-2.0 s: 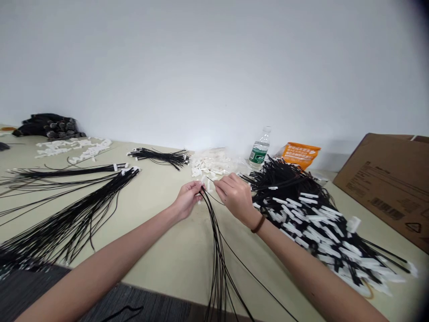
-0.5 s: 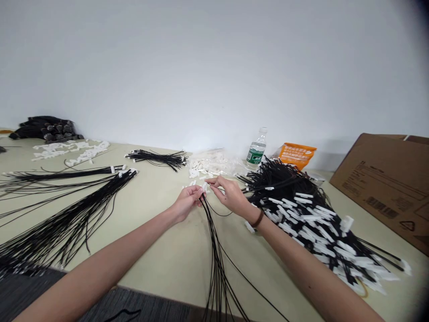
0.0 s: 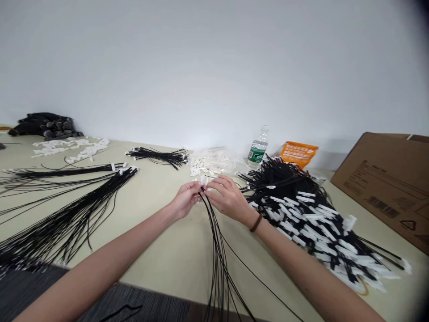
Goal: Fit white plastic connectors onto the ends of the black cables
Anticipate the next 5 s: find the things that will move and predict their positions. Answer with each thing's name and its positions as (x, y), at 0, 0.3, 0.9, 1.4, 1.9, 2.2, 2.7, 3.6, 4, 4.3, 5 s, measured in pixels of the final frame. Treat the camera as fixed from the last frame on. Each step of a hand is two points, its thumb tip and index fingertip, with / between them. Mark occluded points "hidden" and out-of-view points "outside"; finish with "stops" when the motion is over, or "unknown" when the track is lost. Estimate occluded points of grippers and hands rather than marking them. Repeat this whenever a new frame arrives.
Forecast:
bundle of black cables: (217, 237) (218, 239) (218, 237) (220, 235) (224, 235) (226, 236) stops
left hand: (205, 185)/(203, 188) (207, 186)/(206, 188) (204, 184)/(203, 187) (202, 183)/(202, 188) (203, 182)/(203, 186) (204, 182)/(204, 186) (204, 181)/(205, 186) (204, 182)/(205, 186) (205, 182)/(205, 187) (208, 185)/(207, 190) (211, 188)/(211, 193)
right hand: (210, 196)/(204, 195) (211, 197)/(204, 198) (216, 186)/(208, 185) (262, 147)/(258, 148) (219, 179)/(218, 184) (219, 180)/(219, 186) (218, 182)/(219, 189) (220, 181)/(219, 187) (219, 181)/(219, 188) (216, 182)/(217, 186) (216, 184)/(214, 189)

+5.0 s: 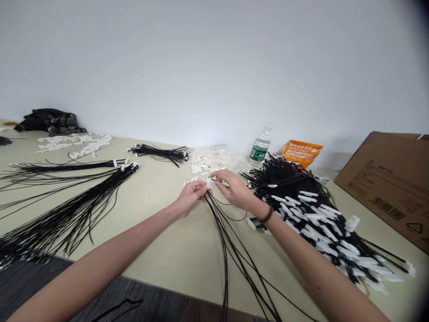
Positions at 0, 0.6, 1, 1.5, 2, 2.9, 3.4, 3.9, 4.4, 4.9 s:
bundle of black cables: (226, 235) (225, 235) (225, 235) (224, 236) (218, 236) (218, 235) (218, 235) (218, 236) stops
white plastic connector: (209, 182) (201, 174) (205, 177) (206, 178) (199, 174) (203, 175) (203, 176) (204, 177) (210, 182) (212, 183)
left hand: (211, 185)/(211, 190) (204, 180)/(205, 182) (210, 183)/(209, 185) (209, 184)/(208, 185) (200, 177)/(202, 178) (205, 180)/(204, 182) (205, 179)/(204, 181) (207, 180)/(204, 183) (213, 186)/(212, 191) (214, 187)/(212, 192)
right hand: (216, 181)/(215, 186) (215, 193)/(208, 193) (214, 191)/(213, 193) (214, 192)/(211, 192) (221, 175)/(216, 173) (226, 173)/(225, 175) (225, 175)/(225, 177) (224, 177)/(222, 180) (219, 180)/(219, 184) (218, 183)/(214, 183)

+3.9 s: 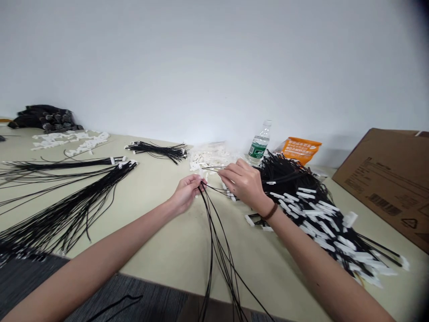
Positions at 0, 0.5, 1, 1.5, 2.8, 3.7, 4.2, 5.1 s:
white plastic connector: (202, 174) (208, 179) (210, 181) (202, 175) (199, 174) (200, 173) (200, 173) (203, 175)
left hand: (205, 177)/(202, 181) (211, 183)/(210, 189) (212, 185)/(211, 190) (206, 180)/(204, 182) (204, 179)/(204, 182) (203, 177)/(202, 180) (203, 177)/(202, 180) (206, 178)/(205, 183)
right hand: (222, 174)/(220, 177) (217, 177)/(217, 181) (217, 180)/(213, 181) (210, 191)/(205, 191) (231, 162)/(228, 165) (221, 174)/(221, 178) stops

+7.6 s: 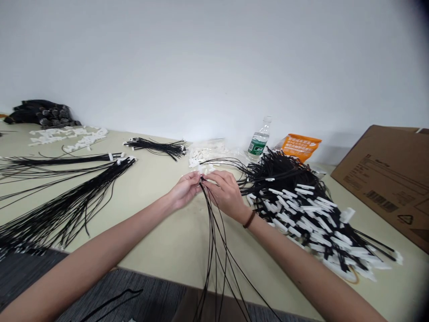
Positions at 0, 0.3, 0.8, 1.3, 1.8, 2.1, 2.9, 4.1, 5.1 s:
white plastic connector: (198, 169) (199, 169) (196, 169) (200, 169) (200, 170) (201, 171) (207, 177) (207, 176) (195, 168)
left hand: (204, 175)/(202, 176) (203, 175)/(202, 176) (201, 175)/(200, 177) (204, 175)/(201, 177) (204, 175)/(202, 178) (205, 176)/(203, 179) (212, 182)/(210, 188) (211, 181)/(209, 186) (200, 174)/(200, 177)
right hand: (207, 188)/(200, 186) (210, 183)/(202, 182) (250, 142)/(246, 139) (225, 167)/(223, 168) (225, 167)/(223, 169) (223, 169)/(221, 170) (217, 176)/(212, 178) (215, 176)/(212, 178) (218, 168)/(214, 167)

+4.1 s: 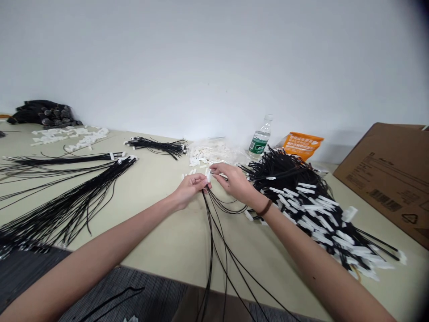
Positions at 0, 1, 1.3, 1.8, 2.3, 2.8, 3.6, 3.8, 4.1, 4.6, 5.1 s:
bundle of black cables: (214, 227) (209, 222) (209, 222) (211, 222) (212, 222) (212, 222) (211, 223) (211, 223) (211, 223) (209, 220) (211, 215)
white plastic connector: (208, 175) (196, 167) (196, 167) (202, 170) (204, 171) (205, 171) (207, 176) (208, 177) (208, 178) (204, 173) (189, 163)
left hand: (211, 180)/(209, 185) (201, 173)/(200, 176) (200, 173)/(201, 176) (205, 174)/(204, 177) (208, 174)/(206, 177) (209, 175)/(207, 179) (210, 180)/(209, 183) (212, 180)/(209, 185) (212, 181)/(210, 185) (207, 175)/(206, 179) (193, 168)/(192, 169)
right hand: (215, 175)/(212, 177) (218, 167)/(214, 166) (266, 133)/(262, 132) (217, 167)/(218, 171) (214, 171)/(216, 172) (214, 170)/(217, 173) (215, 176)/(211, 177) (216, 176)/(215, 179) (215, 176)/(212, 177) (216, 173)/(209, 172) (207, 187)/(203, 188)

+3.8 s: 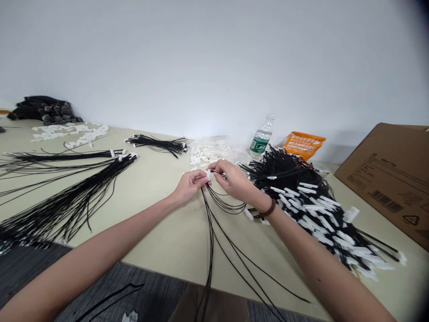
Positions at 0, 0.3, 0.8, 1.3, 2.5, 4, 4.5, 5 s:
white plastic connector: (208, 175) (209, 176) (204, 171) (190, 161) (194, 162) (199, 164) stops
left hand: (213, 179)/(210, 183) (213, 179)/(210, 183) (208, 173)/(206, 177) (193, 166)/(193, 167) (200, 169)/(200, 170) (204, 170)/(202, 173) stops
right hand: (216, 174)/(216, 177) (216, 174)/(213, 175) (217, 172)/(210, 170) (207, 185)/(204, 187) (212, 177)/(205, 177) (216, 170)/(216, 173) stops

